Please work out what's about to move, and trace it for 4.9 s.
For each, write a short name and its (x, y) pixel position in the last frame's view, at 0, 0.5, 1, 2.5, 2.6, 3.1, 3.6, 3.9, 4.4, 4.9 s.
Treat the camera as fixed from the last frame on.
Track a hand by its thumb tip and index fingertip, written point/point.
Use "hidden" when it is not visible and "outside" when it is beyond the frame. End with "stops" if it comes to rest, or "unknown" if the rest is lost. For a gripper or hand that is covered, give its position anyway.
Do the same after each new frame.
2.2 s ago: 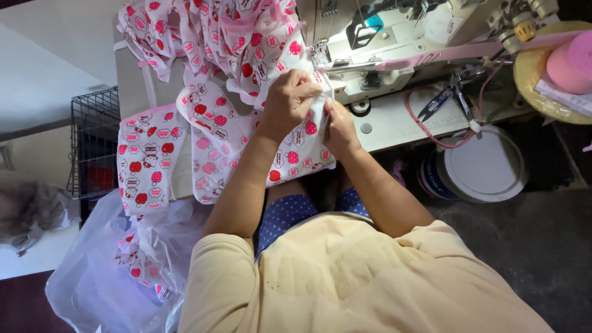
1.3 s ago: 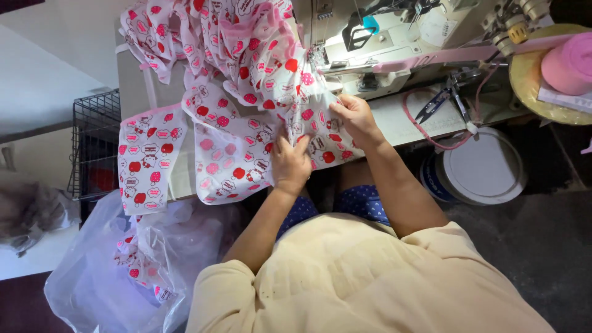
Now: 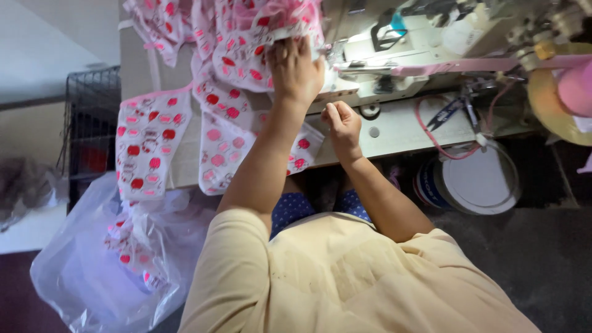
white strawberry-print fabric piece: (227, 139) (231, 150) (211, 156) (181, 144) (181, 146) (183, 149) (185, 144) (180, 145) (203, 156) (200, 161)
left hand: (322, 59)/(305, 39) (210, 97)/(186, 78) (174, 105)/(176, 92) (217, 156)/(209, 152) (225, 153)/(221, 151) (227, 158)/(222, 155) (204, 163)/(197, 157) (159, 151)/(150, 146) (261, 186)/(260, 184) (176, 144)/(170, 143)
right hand: (327, 105)/(326, 119) (271, 161)/(276, 163) (277, 133)/(267, 126) (265, 116)/(257, 106) (251, 115)/(246, 105) (247, 128)/(242, 114) (257, 125)/(246, 120) (228, 127)/(229, 127) (212, 99)/(202, 86) (220, 123)/(214, 115)

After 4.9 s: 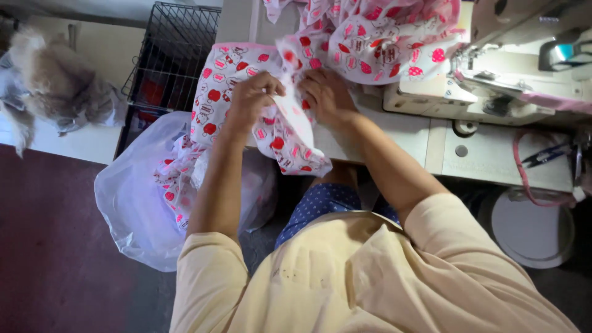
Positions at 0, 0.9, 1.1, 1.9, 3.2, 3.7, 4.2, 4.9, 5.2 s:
white strawberry-print fabric piece: (291, 130) (579, 199) (522, 222) (472, 196) (434, 187) (403, 151) (386, 114) (392, 109) (407, 105)
left hand: (269, 105)/(266, 102) (448, 166)/(484, 125) (438, 166)/(467, 132) (423, 147)/(430, 142) (388, 115)/(386, 111) (406, 89)/(423, 65) (426, 98)/(438, 78) (438, 98)/(444, 68) (433, 69)/(435, 45)
right hand: (304, 95)/(299, 85) (476, 161)/(493, 147) (484, 150)/(500, 136) (465, 136)/(468, 143) (434, 143)/(444, 150) (434, 95)/(449, 82) (431, 101)/(422, 109) (429, 99)/(420, 99) (416, 112)/(415, 113)

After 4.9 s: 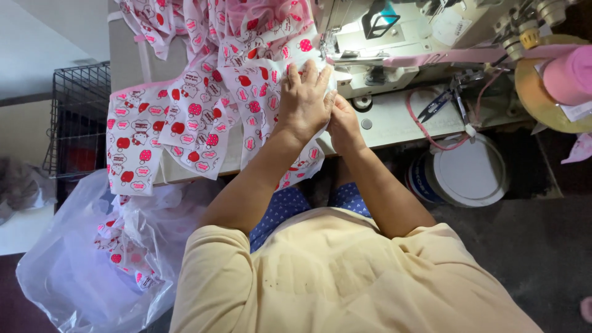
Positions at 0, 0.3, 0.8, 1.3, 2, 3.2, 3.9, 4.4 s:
white strawberry-print fabric piece: (278, 116) (291, 108) (300, 94) (298, 71) (279, 59) (264, 50) stops
white strawberry-print fabric piece: (199, 125) (199, 125) (199, 125) (199, 125) (199, 125) (243, 151) (306, 121) (309, 118)
left hand: (332, 91)/(326, 65) (320, 68)/(313, 48) (309, 122)/(312, 111) (288, 53)/(278, 34) (317, 65)/(299, 33) (228, 125)/(227, 124) (314, 92)/(320, 91) (291, 120)/(290, 92)
right hand: (325, 94)/(318, 96) (319, 108)/(319, 110) (328, 100)/(333, 106) (325, 95)/(325, 92) (326, 84)/(318, 96) (270, 147)/(269, 135) (330, 103)/(329, 108) (320, 86)/(318, 90)

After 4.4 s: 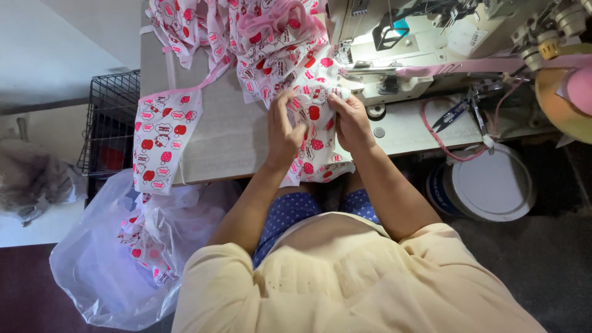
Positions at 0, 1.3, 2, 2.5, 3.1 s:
white strawberry-print fabric piece: (316, 125) (318, 129) (325, 133) (324, 110) (303, 80)
left hand: (300, 127)/(299, 100) (326, 94)/(335, 87) (331, 105)/(342, 84) (296, 131)/(310, 121) (336, 103)/(340, 87)
right hand: (328, 94)/(326, 98) (328, 116)/(331, 112) (338, 100)/(339, 109) (353, 109)/(352, 112) (330, 121)/(330, 113)

